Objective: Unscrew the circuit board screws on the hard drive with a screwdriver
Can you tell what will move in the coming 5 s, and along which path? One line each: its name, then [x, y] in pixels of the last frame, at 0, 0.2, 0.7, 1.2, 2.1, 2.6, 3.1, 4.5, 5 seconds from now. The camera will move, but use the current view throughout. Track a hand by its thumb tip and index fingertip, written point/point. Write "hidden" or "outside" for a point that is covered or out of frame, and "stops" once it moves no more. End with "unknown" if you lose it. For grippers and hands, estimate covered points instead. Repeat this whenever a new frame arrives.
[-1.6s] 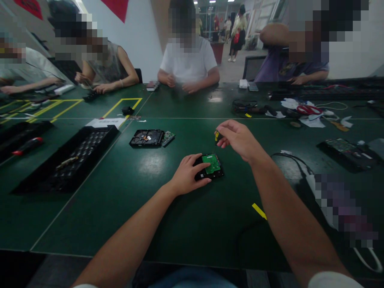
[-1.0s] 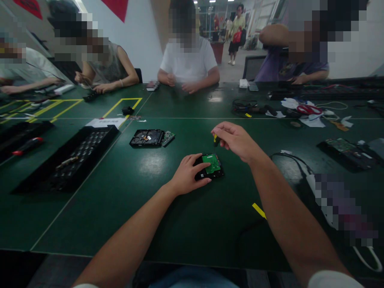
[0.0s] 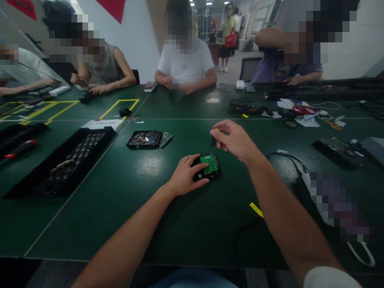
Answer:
small black and yellow screwdriver: [214, 142] [214, 140] [221, 142] [224, 140] [220, 139] [220, 139] stops
left hand: [207, 180]/[208, 164] [207, 180]/[208, 164] [213, 183]/[215, 167] [215, 180]/[216, 165] [212, 180]/[215, 165] [213, 180]/[211, 162] [213, 180]/[215, 165] stops
right hand: [210, 130]/[213, 130] [213, 130]/[212, 130] [217, 129]/[218, 131] [224, 130]/[220, 130] [219, 129]/[218, 128] [220, 128]/[219, 129] [224, 129]/[221, 127] [223, 130]/[223, 128] [222, 132]/[223, 130]

